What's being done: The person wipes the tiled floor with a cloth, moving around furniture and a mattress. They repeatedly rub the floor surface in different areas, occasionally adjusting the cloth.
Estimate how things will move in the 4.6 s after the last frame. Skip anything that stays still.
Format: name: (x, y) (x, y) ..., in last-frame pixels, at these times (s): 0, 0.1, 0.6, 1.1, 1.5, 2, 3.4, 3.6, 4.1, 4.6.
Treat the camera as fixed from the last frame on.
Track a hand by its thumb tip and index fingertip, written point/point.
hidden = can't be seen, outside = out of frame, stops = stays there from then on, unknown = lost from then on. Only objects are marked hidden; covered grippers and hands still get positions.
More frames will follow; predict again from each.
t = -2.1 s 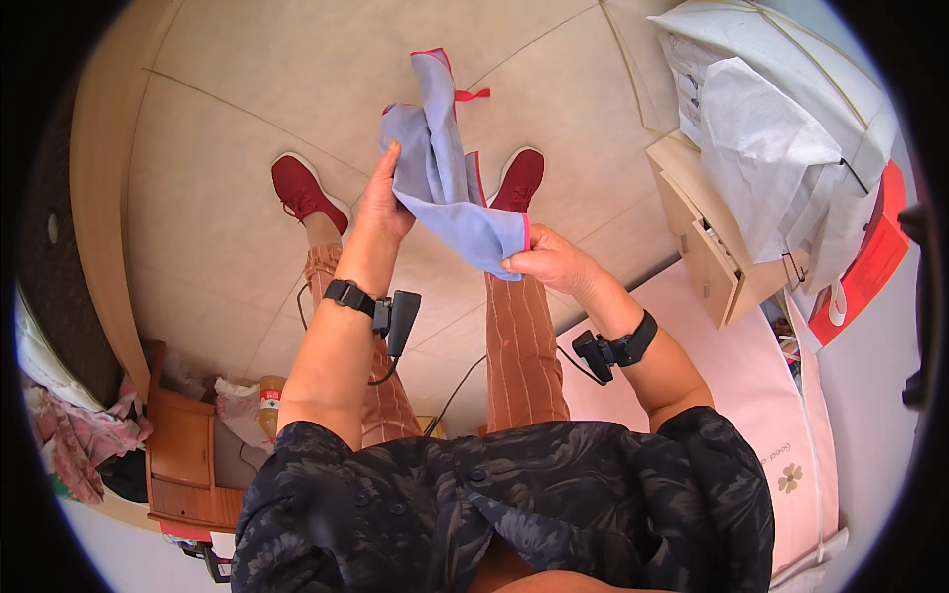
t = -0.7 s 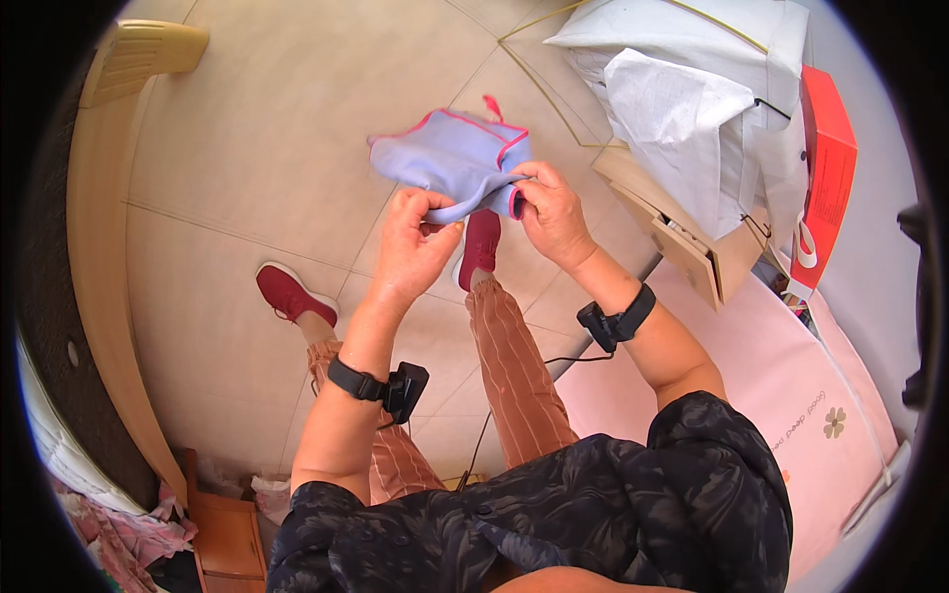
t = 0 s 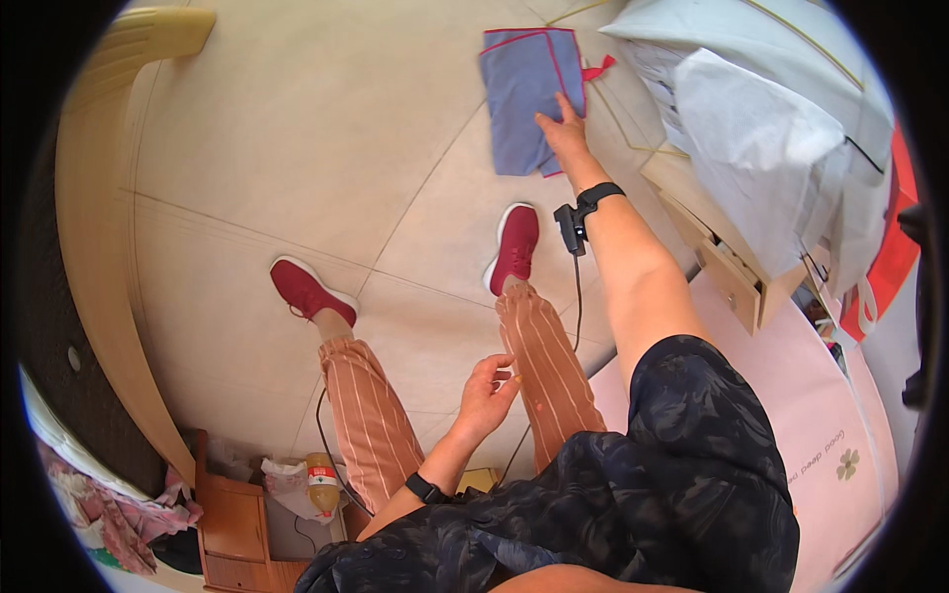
blue cloth with pink trim: (531, 98) (534, 94) (330, 136) (351, 10) (253, 214) (441, 35) (425, 50) (297, 60) (247, 198) (310, 58)
left hand: (515, 378)/(511, 359) (506, 362)/(506, 346) (491, 350)/(498, 342) (481, 347)/(492, 337) (455, 348)/(465, 334) (481, 361)/(488, 352) (491, 372)/(500, 363) (485, 376)/(496, 366) (428, 350)/(433, 339) (321, 408)/(324, 399)
right hand: (533, 112)/(556, 93) (522, 105)/(549, 88) (340, 159)/(313, 153) (338, 39)/(336, 11) (282, 209)/(256, 222) (460, 68)/(447, 41) (403, 77)/(433, 46) (294, 103)/(297, 63) (273, 198)/(249, 183) (294, 94)/(314, 53)

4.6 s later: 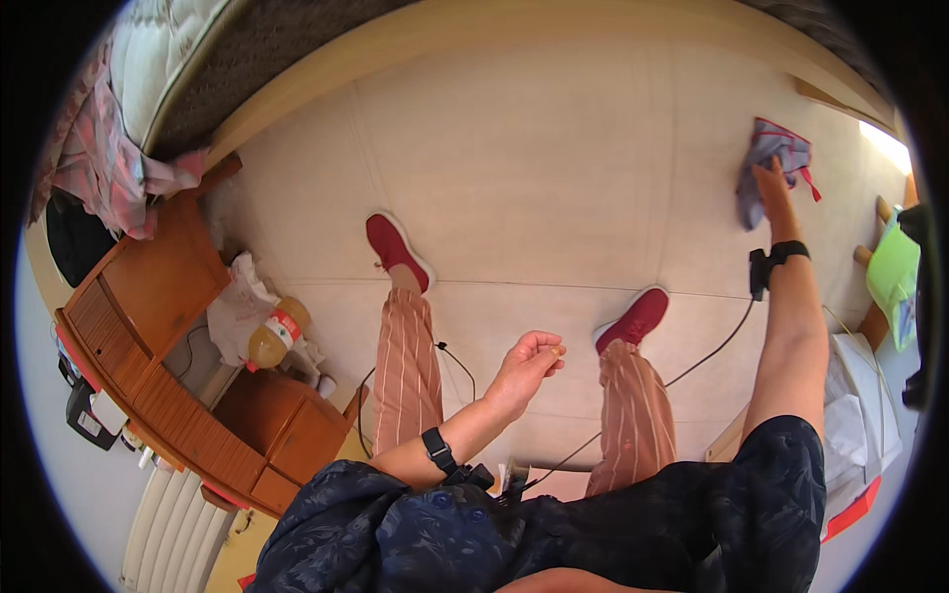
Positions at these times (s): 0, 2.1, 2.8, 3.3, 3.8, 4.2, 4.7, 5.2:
blue cloth with pink trim: (774, 163) (305, 111) (367, 157) (284, 219) (286, 196) (384, 180) (403, 261) (437, 136)
left hand: (557, 345)/(563, 339) (342, 348)/(356, 347) (348, 360)/(360, 357) (335, 350)/(345, 350) (347, 357)/(356, 359) (353, 357)/(365, 353) (369, 357)/(379, 352) (383, 358)/(393, 355)
right hand: (750, 159)/(767, 155) (298, 145)/(292, 124) (374, 167)/(371, 165) (293, 245)/(290, 240) (307, 205)/(306, 202) (395, 180)/(389, 186) (408, 266)/(406, 267) (442, 139)/(448, 120)

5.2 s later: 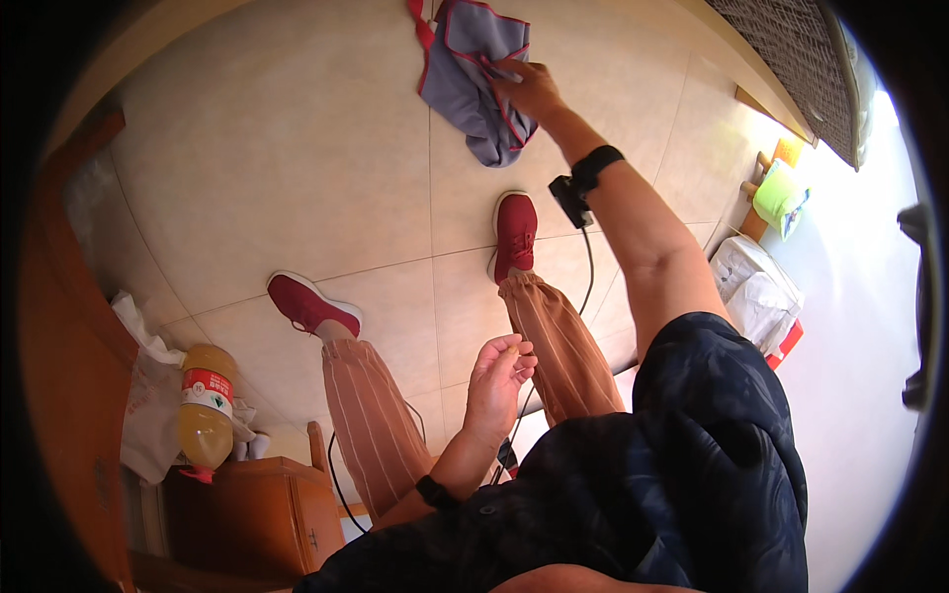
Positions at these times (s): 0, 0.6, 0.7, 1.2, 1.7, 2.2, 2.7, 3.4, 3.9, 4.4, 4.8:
blue cloth with pink trim: (477, 77) (545, 79) (547, 63) (421, 139) (308, 238) (341, 237) (551, 176) (382, 173) (314, 280) (354, 295) (356, 292)
left hand: (510, 348)/(516, 339) (522, 350)/(529, 342) (526, 355)/(535, 347) (469, 396)/(480, 387) (475, 398)/(484, 386) (486, 409)/(493, 402) (506, 404)/(511, 396) (523, 401)/(532, 397) (501, 408)/(511, 399) (437, 412)/(437, 404) (365, 366)/(352, 349)
right hand: (493, 81)/(496, 62) (532, 89)/(539, 69) (505, 61)/(524, 41) (211, 244)/(198, 224) (324, 253)/(319, 252) (354, 251)/(347, 248) (546, 183)/(553, 175) (375, 183)/(371, 169) (334, 295)/(320, 294) (395, 307)/(369, 306) (447, 260)/(434, 253)

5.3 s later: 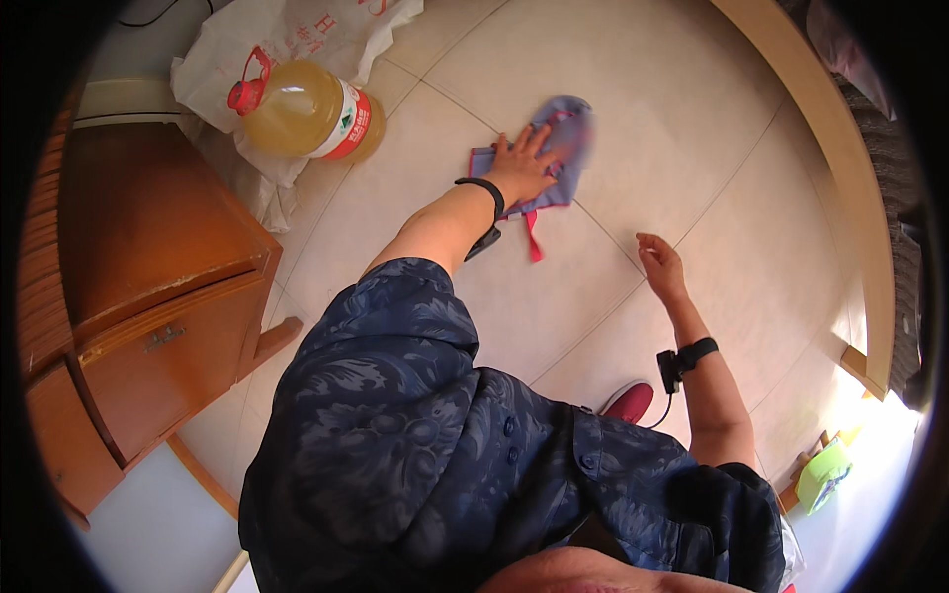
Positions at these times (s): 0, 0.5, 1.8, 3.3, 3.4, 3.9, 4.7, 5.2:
blue cloth with pink trim: (540, 160) (394, 213) (457, 113) stops
large bottle of yellow oil with red cap: (311, 114) (311, 114) (365, 29) (381, 8) stops
small white scrap: hidden hidden hidden hidden (319, 149) (426, 136) hidden hidden
left hand: (550, 183)/(560, 151) (414, 208)/(386, 179) (438, 69)/(374, 69) (331, 144)/(316, 146) (331, 150)/(318, 150) (426, 139)/(419, 133) unknown
right hand: (639, 250)/(636, 237) (632, 264)/(651, 237) (617, 278)/(659, 241) (625, 279)/(662, 240) (625, 279)/(662, 240) (618, 273)/(658, 233) (616, 259)/(632, 230) (627, 252)/(641, 233)

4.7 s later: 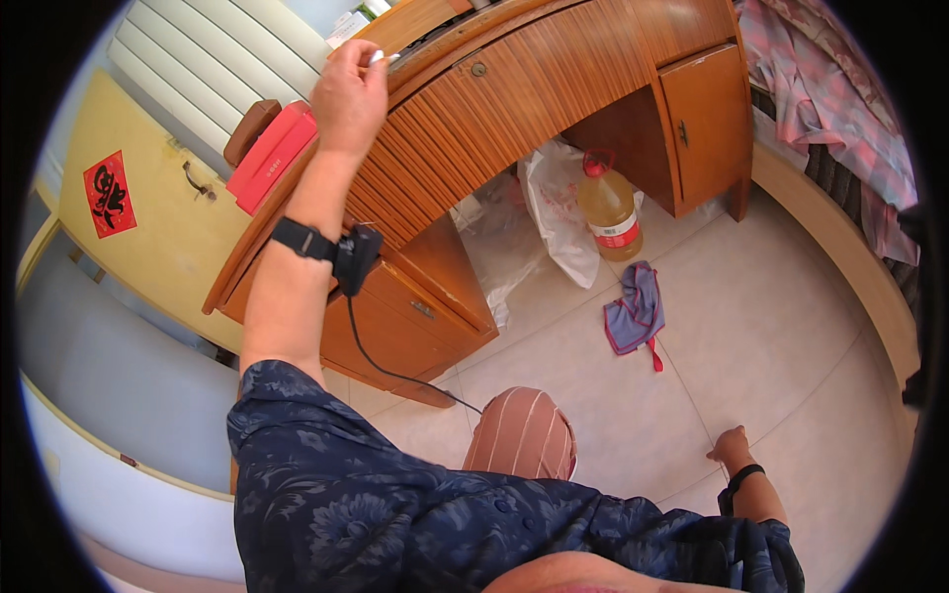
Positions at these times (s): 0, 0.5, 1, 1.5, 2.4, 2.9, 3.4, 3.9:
blue cloth with pink trim: (635, 311) (635, 311) (636, 298) (512, 334) (551, 353) (511, 365) (553, 346) (565, 376)
left hand: (385, 60)/(376, 57) (576, 260)/(588, 238) (666, 325)/(663, 296) (539, 333)/(516, 321) (583, 349)/(571, 332) (539, 373)/(526, 355) (590, 347)/(572, 334) (571, 409)/(572, 384)
right hand: (709, 461)/(729, 440) (718, 453)/(734, 440) (714, 471)/(742, 438) (720, 477)/(746, 436) (721, 468)/(751, 432) stops

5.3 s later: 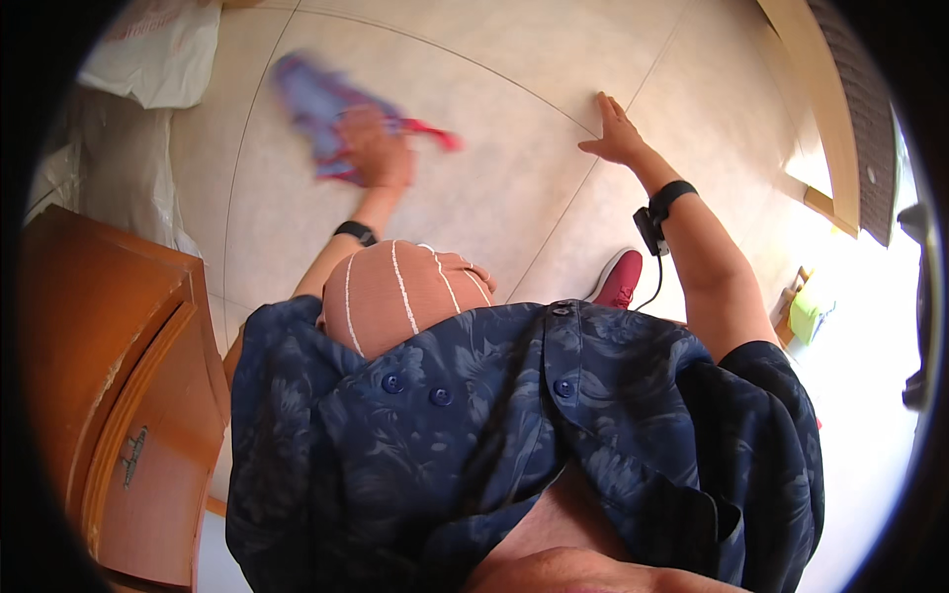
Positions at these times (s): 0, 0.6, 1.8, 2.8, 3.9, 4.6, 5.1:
blue cloth with pink trim: (338, 119) (451, 106) (599, 149) (642, 185) (634, 104) (663, 291) (665, 252)
left hand: (401, 130)/(370, 110) (337, 166)/(337, 161) (357, 124)/(375, 44) (480, 182)/(506, 121) (506, 210)/(518, 140) (516, 202)/(531, 134) (515, 203)/(538, 140)
right hand: (584, 144)/(600, 92) (446, 144)/(446, 83) (559, 162)/(598, 127) (608, 207)/(616, 178) (617, 119)/(616, 92) (655, 293)/(674, 278) (694, 266)/(701, 258)

